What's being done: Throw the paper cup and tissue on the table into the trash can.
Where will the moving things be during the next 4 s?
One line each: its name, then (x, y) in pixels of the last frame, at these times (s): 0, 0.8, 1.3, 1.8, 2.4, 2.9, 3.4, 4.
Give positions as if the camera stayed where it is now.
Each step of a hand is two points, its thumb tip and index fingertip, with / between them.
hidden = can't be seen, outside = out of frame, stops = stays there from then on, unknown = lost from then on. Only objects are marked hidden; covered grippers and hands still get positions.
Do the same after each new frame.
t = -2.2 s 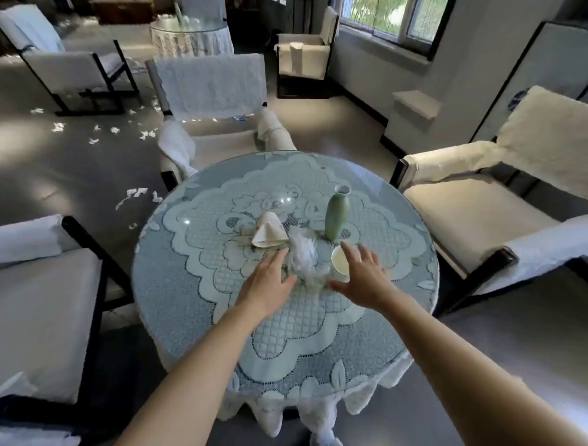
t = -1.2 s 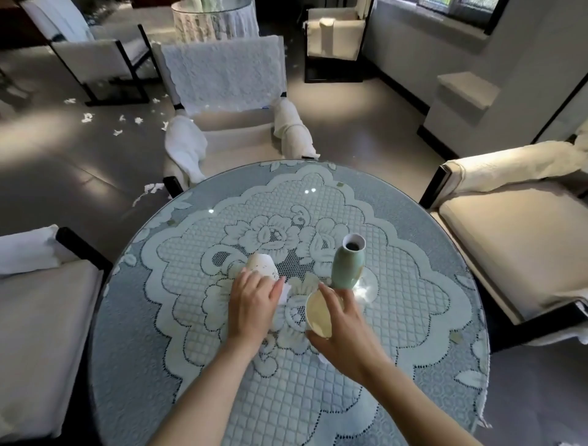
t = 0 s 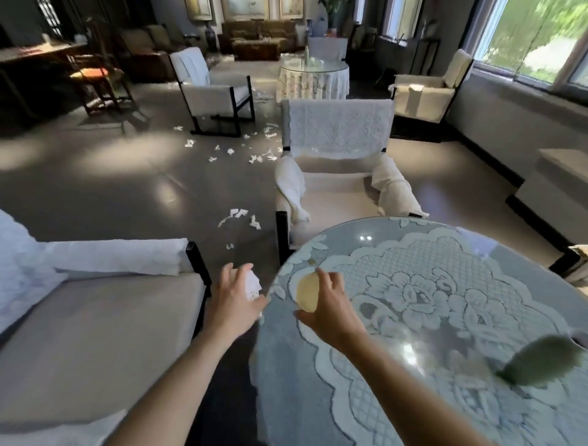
white paper cup: (309, 293) (235, 179) (259, 136) (250, 90) (273, 71) (316, 63) (354, 54) (378, 45)
crumpled white tissue: (252, 285) (197, 169) (234, 128) (230, 89) (262, 69) (308, 61) (342, 52) (367, 44)
left hand: (263, 295)/(250, 264) (202, 174)/(188, 155) (237, 133)/(227, 120) (233, 93)/(224, 84) (264, 73)/(259, 64) (307, 64)/(308, 60) (343, 54)/(341, 51) (369, 45)/(366, 43)
right hand: (291, 311)/(315, 264) (222, 185)/(249, 167) (249, 141)/(267, 127) (243, 94)/(257, 83) (267, 73)/(279, 67) (310, 64)/(322, 61) (349, 53)/(360, 49) (374, 45)/(382, 41)

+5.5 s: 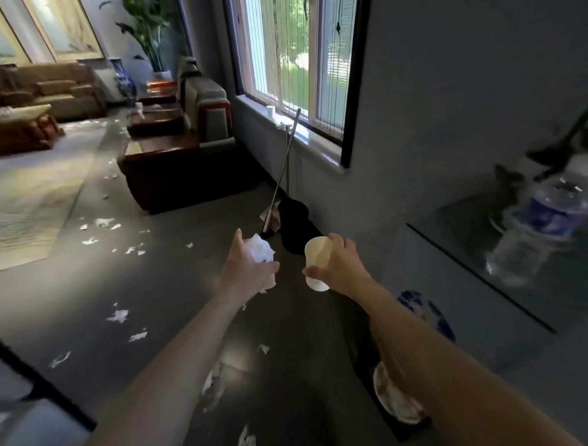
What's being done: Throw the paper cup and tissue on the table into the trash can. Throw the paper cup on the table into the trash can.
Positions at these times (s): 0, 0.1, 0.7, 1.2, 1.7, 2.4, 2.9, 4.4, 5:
white paper cup: (318, 261) (311, 221) (295, 160) (296, 182) (294, 210) hidden hidden hidden hidden
crumpled white tissue: (260, 251) (259, 212) (269, 151) (285, 177) (290, 204) hidden hidden hidden hidden
left hand: (276, 260)/(237, 225) (273, 219)/(238, 190) (277, 154)/(259, 144) (290, 178)/(281, 174) (295, 202)/(288, 203) (304, 165)/(316, 162) (284, 228)/(316, 225) unknown
right hand: (302, 269)/(330, 234) (298, 227)/(322, 199) (288, 162)/(302, 151) (291, 183)/(303, 179) (290, 210)/(303, 208) (303, 163)/(315, 168) (271, 244)/(280, 265) unknown

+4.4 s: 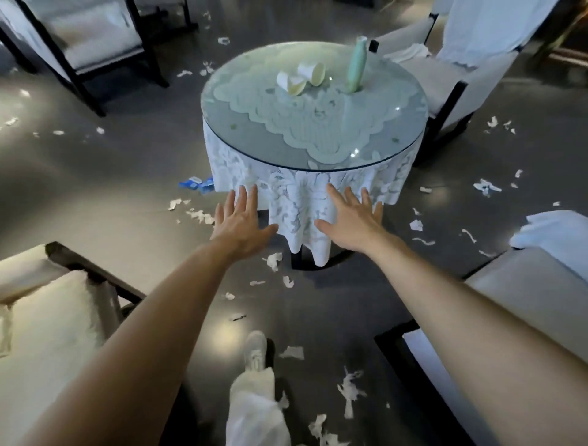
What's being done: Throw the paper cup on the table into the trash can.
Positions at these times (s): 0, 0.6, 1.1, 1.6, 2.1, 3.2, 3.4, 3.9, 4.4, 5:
crushed paper cup with leaf print: (291, 84) (291, 84) (291, 84) (278, 71) (298, 61) outside outside hidden hidden hidden
paper cup with leaf print: (311, 73) (311, 73) (311, 73) (301, 72) (320, 76) outside outside hidden hidden hidden
left hand: (275, 219)/(250, 180) (294, 78)/(280, 48) (300, 84)/(292, 61) (278, 76)/(276, 66) (302, 65)/(295, 62) outside outside unknown
right hand: (315, 218)/(330, 180) (310, 86)/(328, 66) (305, 62)/(322, 50) (298, 74)/(318, 68) (313, 74)/(334, 79) outside outside unknown

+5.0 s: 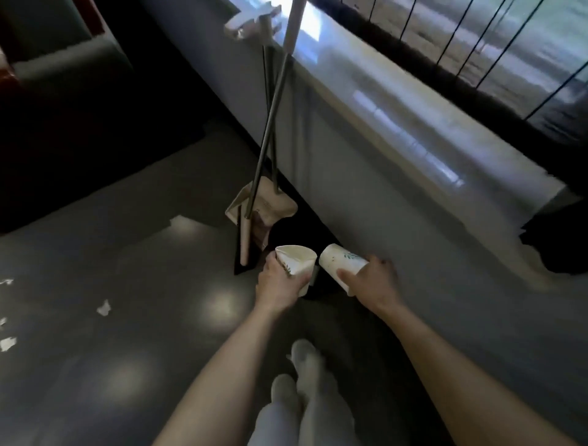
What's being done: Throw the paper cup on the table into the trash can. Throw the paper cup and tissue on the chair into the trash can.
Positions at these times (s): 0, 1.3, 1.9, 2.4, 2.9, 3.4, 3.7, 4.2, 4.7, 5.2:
left hand: (310, 272)/(278, 251) outside outside outside outside outside outside outside outside outside
right hand: (338, 270)/(364, 259) outside outside outside outside outside outside outside outside outside

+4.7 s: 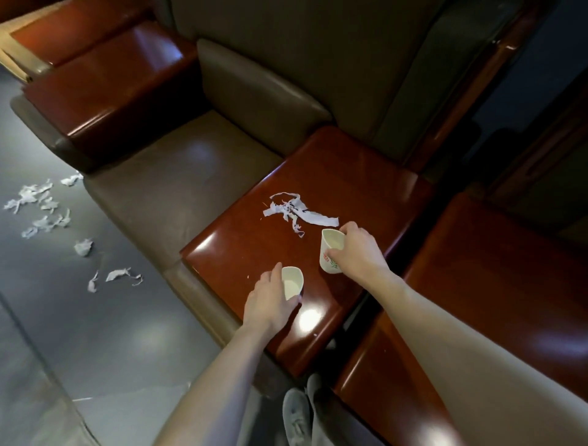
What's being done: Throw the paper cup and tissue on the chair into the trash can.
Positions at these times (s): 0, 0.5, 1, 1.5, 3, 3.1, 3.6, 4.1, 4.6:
squeezed paper cup with red and green print: (332, 250) (273, 236) (279, 234) (279, 234) (306, 187) (339, 188) outside hidden hidden
round white paper cup: (291, 283) (221, 237) (210, 226) (218, 224) (245, 208) (265, 196) outside hidden hidden
torn white tissue: (298, 212) (298, 212) (287, 207) (288, 213) (318, 169) (354, 167) outside hidden hidden
left hand: (300, 291)/(274, 255) (233, 240)/(200, 222) (220, 225)/(189, 212) (229, 222)/(200, 210) (258, 216)/(228, 184) (277, 212)/(248, 171) outside unknown
right hand: (329, 247)/(342, 225) (265, 238)/(279, 217) (291, 192)/(305, 186) (287, 210)/(290, 212) (309, 179)/(327, 163) (343, 181)/(366, 164) outside unknown

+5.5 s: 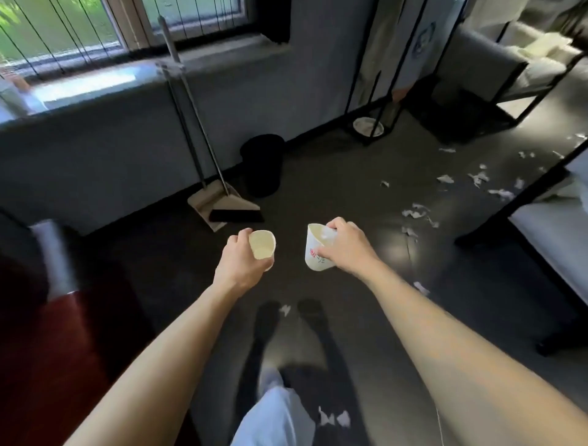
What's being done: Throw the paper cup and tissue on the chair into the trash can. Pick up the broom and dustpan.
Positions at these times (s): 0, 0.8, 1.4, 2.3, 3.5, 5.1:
squeezed paper cup with red and green print: (320, 247) (281, 119) (264, 151) hidden hidden hidden
round white paper cup: (262, 246) (251, 107) hidden hidden hidden hidden
long-handled broom: (202, 133) (202, 133) (202, 133) (202, 133) (230, 128) (313, 204)
beige long-handled dustpan: (214, 202) (214, 202) (214, 202) (214, 202) (215, 199) (272, 244)
left hand: (271, 257)/(247, 226) (256, 108)/(243, 101) (258, 140)/(246, 136) (192, 40)/(180, 30) (169, 69)/(173, 74) (244, 135)/(260, 115)
right hand: (317, 247)/(325, 229) (277, 104)/(282, 100) (264, 137)/(269, 133) (190, 25)/(193, 29) (204, 31)/(199, 15) (273, 115)/(278, 115)

